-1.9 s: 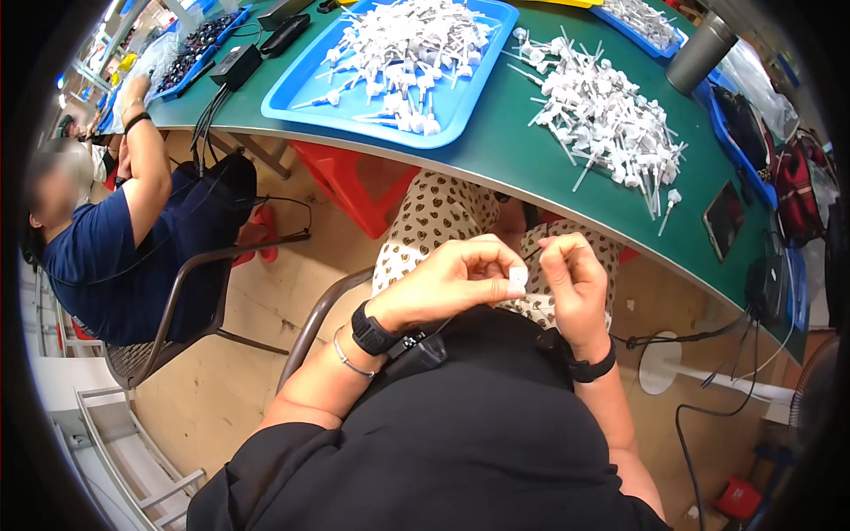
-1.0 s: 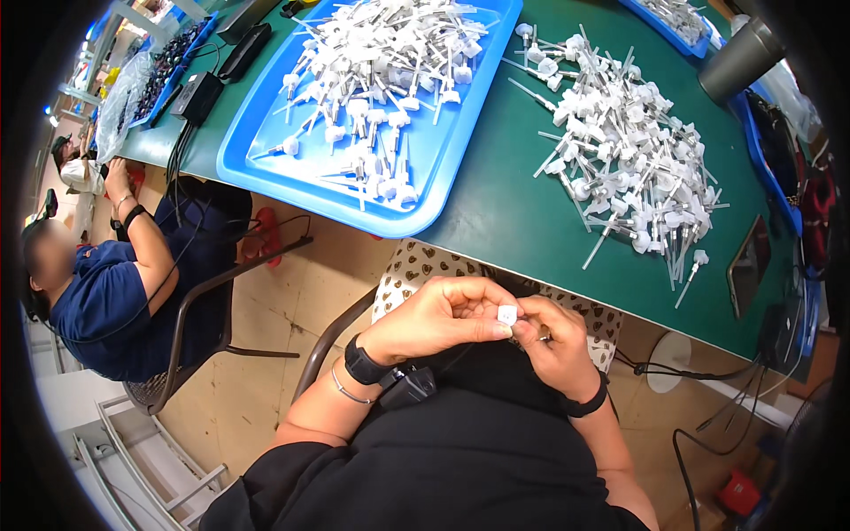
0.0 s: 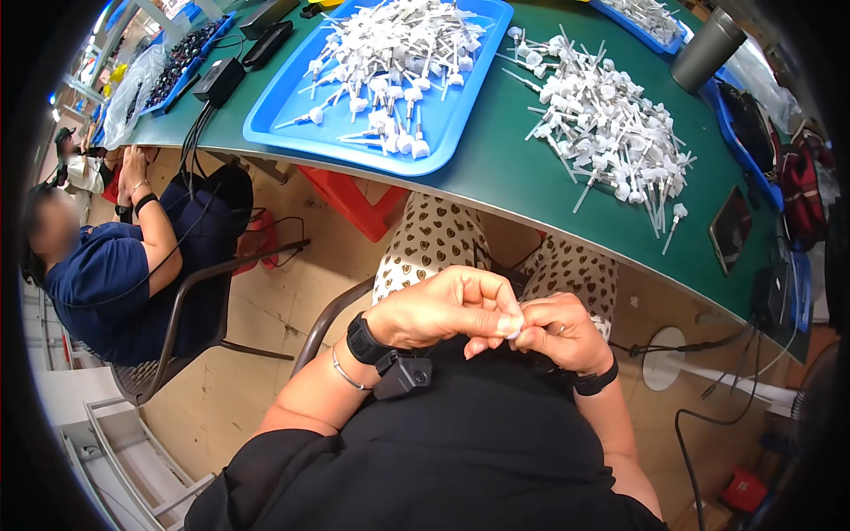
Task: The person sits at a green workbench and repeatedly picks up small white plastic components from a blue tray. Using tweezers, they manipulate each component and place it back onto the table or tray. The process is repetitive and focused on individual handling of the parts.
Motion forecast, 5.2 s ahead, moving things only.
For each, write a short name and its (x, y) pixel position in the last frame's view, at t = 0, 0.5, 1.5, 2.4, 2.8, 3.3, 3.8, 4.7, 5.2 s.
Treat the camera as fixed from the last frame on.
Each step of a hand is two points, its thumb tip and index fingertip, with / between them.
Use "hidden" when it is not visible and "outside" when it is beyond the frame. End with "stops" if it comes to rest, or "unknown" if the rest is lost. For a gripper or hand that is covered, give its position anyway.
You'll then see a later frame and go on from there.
white plastic pump component: (514, 327) (520, 285) (523, 273) (520, 276) (520, 273) (519, 281) (515, 277) (508, 318) (500, 268)
metal tweezers: (558, 329) (554, 294) (549, 279) (548, 288) (566, 301) (560, 290) (555, 281) (549, 306) (543, 281)
left hand: (512, 323)/(516, 326) (520, 294)/(529, 281) (526, 281)/(529, 268) (519, 279)/(526, 271) (517, 285)/(521, 269) (516, 289)/(521, 278) (513, 286)/(520, 273) (504, 302)/(506, 312) (492, 278)/(501, 248)
right hand: (511, 339)/(516, 339) (516, 289)/(513, 281) (520, 273)/(510, 257) (523, 276)/(517, 255) (531, 274)/(535, 260) (532, 281)/(532, 270) (527, 273)/(527, 258) (509, 326)/(509, 332) (505, 284)/(500, 298)

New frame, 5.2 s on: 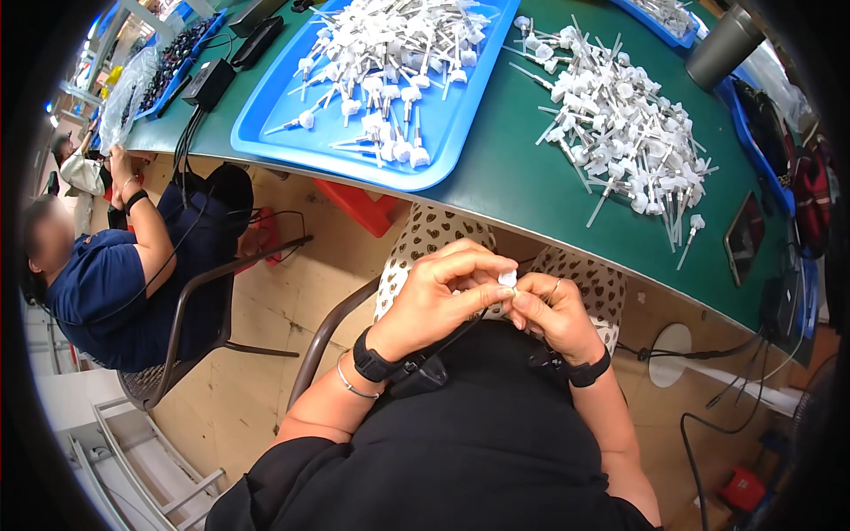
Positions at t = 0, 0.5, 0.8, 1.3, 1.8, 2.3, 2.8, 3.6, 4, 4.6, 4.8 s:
white plastic pump component: (507, 279) (509, 274) (510, 274) (510, 280) (509, 279) (507, 274) (506, 274) (519, 265) (507, 269) (509, 275) (509, 277)
left hand: (499, 291)/(509, 259) (500, 276)/(503, 270) (502, 270)/(504, 271) (505, 266)/(506, 277) (504, 268)/(506, 276) (499, 266)/(503, 275) (494, 264)/(499, 272) (502, 254)/(511, 264) (492, 262)/(496, 271) stops
right hand: (512, 296)/(507, 309) (513, 290)/(506, 306) (515, 290)/(508, 308) (517, 295)/(513, 312) (516, 300)/(514, 307) (513, 295)/(513, 297) (510, 296)/(509, 297) (520, 281)/(518, 283) (510, 294)/(506, 294) stops

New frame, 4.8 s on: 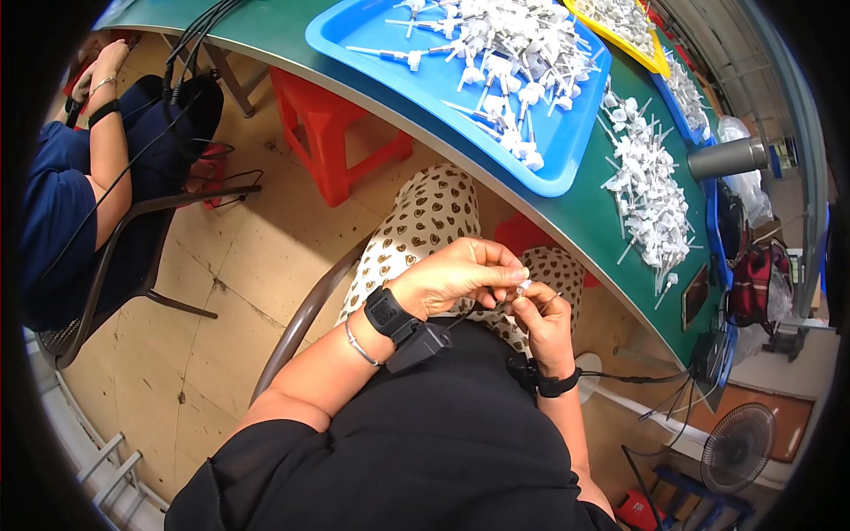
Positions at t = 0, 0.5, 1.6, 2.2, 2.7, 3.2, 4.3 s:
metal tweezers: (546, 304) (545, 305) (545, 303) (546, 303) (545, 307) (545, 318) (655, 343)
left hand: (523, 270)/(519, 279) (519, 270)/(517, 276) (521, 271)/(518, 274) (525, 278)/(525, 270) (525, 276)/(530, 265) (524, 282)/(528, 276) (527, 291)/(531, 279)
right hand: (513, 301)/(510, 296) (514, 300)/(506, 301) (521, 293)/(508, 304) (520, 290)/(509, 291) (519, 294)/(516, 281) (516, 298)/(519, 287) (641, 335)/(616, 319)

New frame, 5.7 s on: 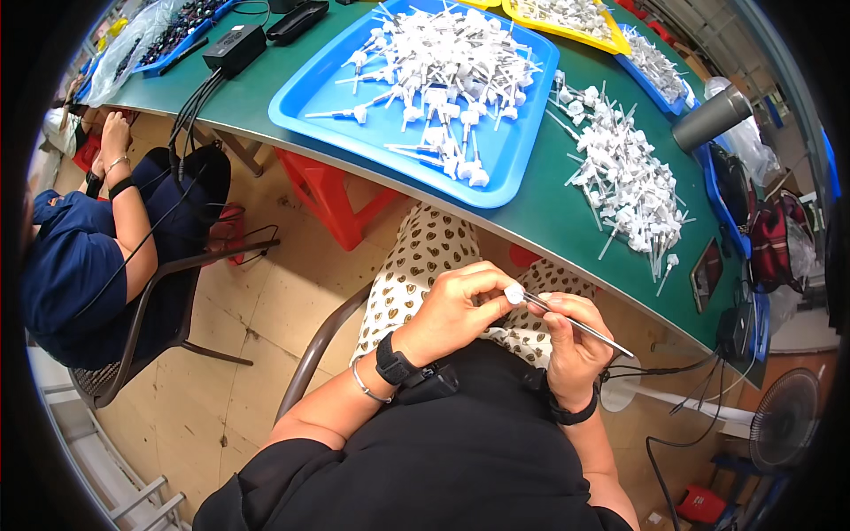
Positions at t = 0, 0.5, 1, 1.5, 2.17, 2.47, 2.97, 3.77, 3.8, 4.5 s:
metal tweezers: (579, 325) (582, 309) (578, 296) (564, 303) (547, 304) (583, 303) (585, 317) (542, 301) (544, 302) (584, 312)
left hand: (516, 299)/(517, 293) (515, 302)/(518, 293) (523, 318)/(534, 288) (523, 323)/(531, 302) (522, 324)/(537, 300) (518, 309)/(526, 282) (520, 311)/(526, 286) (521, 317)/(532, 298) (521, 318)/(533, 299) (518, 310)/(523, 290)
right hand: (545, 316)/(551, 301) (563, 302)/(554, 293) (582, 287)/(563, 289) (578, 292)/(556, 298) (571, 289)/(554, 297) (590, 298)/(571, 292) (572, 309)/(561, 300) (570, 286)/(553, 295) (573, 286)/(556, 295) (581, 304)/(564, 298)

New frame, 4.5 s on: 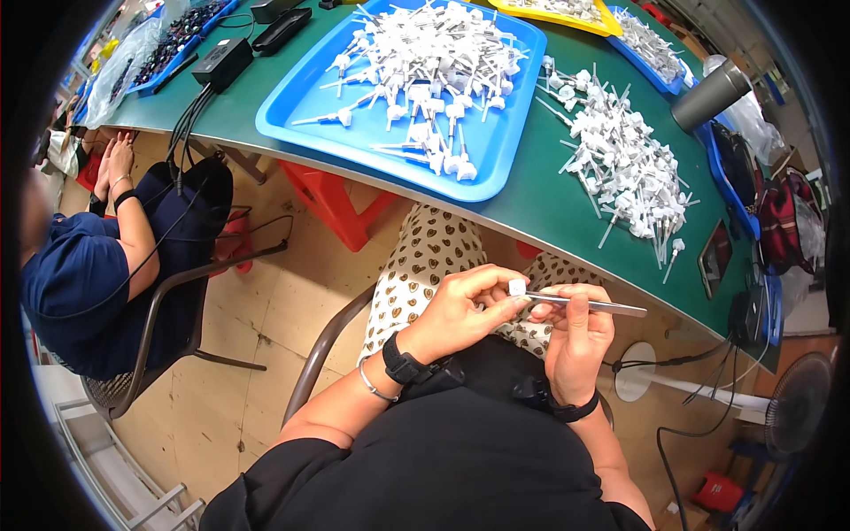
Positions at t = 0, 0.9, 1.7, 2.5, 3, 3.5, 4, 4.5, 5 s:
white plastic pump component: (517, 287) (522, 295) (510, 282) (533, 302) (530, 317) (525, 303) (509, 269) (522, 285) (519, 304)
metal tweezers: (586, 304) (577, 291) (553, 302) (555, 307) (543, 320) (541, 298) (648, 311) (619, 307) (599, 336)
left hand: (519, 304)/(523, 284) (521, 311)/(533, 288) (514, 299)/(526, 281) (538, 308)/(543, 298) (538, 326)/(539, 324) (526, 308)/(533, 310) (517, 283)/(522, 283) (523, 302)/(530, 288) (513, 315)/(523, 299)
right hand: (582, 296)/(565, 290) (578, 281)/(557, 285) (532, 301)/(521, 285) (527, 316)/(519, 302) (518, 325)/(510, 310) (516, 314)/(509, 301) (654, 311)/(623, 279) (604, 313)/(604, 282) (566, 333)/(574, 317)

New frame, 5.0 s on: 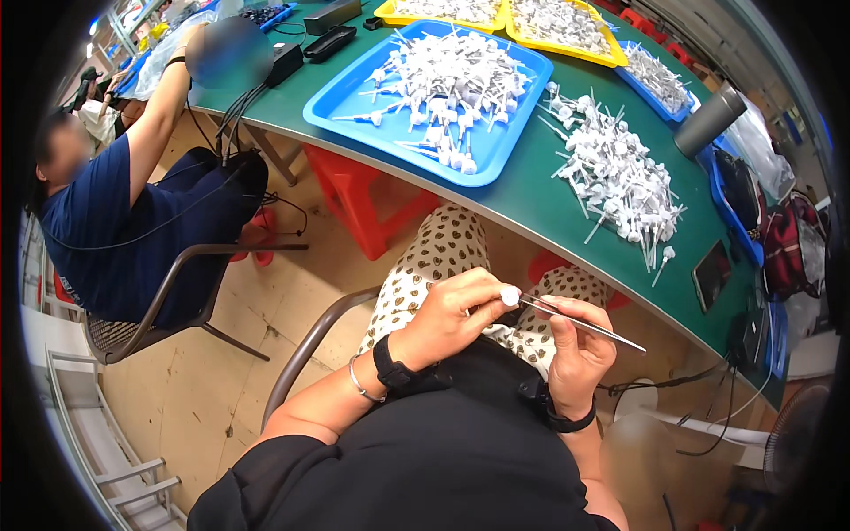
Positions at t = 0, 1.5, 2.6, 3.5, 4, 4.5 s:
right hand: (550, 319)/(558, 304) (534, 316)/(543, 303) (535, 316)/(537, 309) (539, 317)/(544, 308) (535, 316)/(538, 307) (545, 313)/(545, 304)

